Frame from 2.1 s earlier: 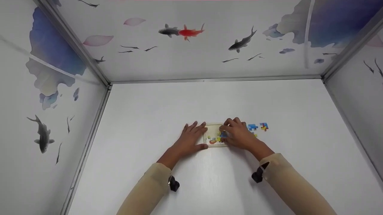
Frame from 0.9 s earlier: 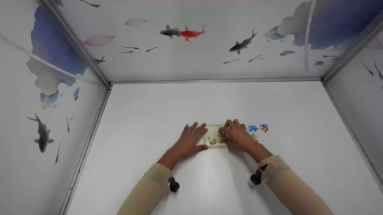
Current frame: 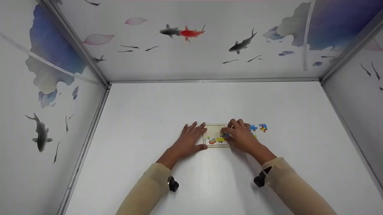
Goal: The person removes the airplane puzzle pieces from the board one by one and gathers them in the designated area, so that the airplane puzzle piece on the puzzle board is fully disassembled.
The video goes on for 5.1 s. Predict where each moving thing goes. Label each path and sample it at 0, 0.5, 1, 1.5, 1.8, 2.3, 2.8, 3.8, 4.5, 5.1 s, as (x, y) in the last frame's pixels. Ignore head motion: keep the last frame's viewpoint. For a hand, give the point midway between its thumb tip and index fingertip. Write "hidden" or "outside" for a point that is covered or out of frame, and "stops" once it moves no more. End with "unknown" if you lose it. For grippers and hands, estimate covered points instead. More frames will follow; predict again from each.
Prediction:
blue and orange jigsaw piece: (226, 136) (231, 135) (240, 135) (256, 138) (262, 139) (268, 138) stops
right hand: (226, 136) (232, 136) (242, 137) (255, 139) (261, 140) (268, 140) (267, 141) (235, 138) (212, 140) (211, 141)

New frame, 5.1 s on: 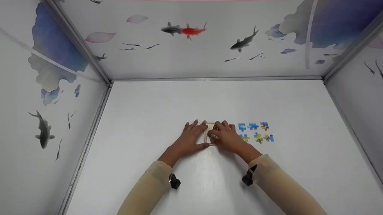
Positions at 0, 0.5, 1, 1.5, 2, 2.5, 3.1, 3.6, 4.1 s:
white jigsaw piece with red and green marks: (211, 139) (211, 139) (211, 139) (211, 139) (211, 139) (213, 138) (230, 144) (244, 149) (245, 150)
right hand: (212, 139) (212, 139) (212, 139) (212, 140) (212, 140) (215, 138) (232, 145) (245, 153) (247, 154)

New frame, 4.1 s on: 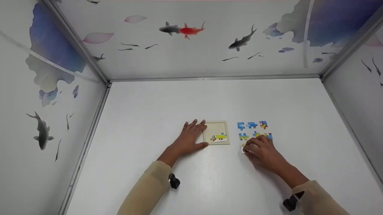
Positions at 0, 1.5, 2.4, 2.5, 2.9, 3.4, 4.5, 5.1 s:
yellow and orange jigsaw piece: (217, 138) (216, 138) (216, 138) (216, 138) (216, 138) (215, 138) (217, 139) (238, 145)
right hand: (247, 152) (219, 138) (216, 139) (216, 139) (216, 139) (216, 139) (221, 141) (243, 147)

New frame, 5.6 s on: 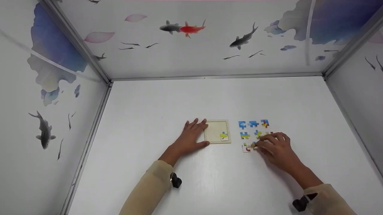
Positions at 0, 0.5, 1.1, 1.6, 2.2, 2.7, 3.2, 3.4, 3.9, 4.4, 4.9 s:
right hand: (260, 148) (261, 149) (262, 148) (262, 149) (249, 143) (227, 136) (226, 138) (226, 137) (224, 137) (226, 138) (230, 139)

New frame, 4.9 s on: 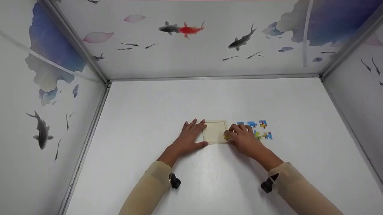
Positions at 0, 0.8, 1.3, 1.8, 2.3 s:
white and yellow jigsaw piece: (227, 137) (247, 139) (259, 142) (268, 146) (270, 147)
right hand: (229, 139) (250, 140) (262, 144) (270, 149) (273, 151)

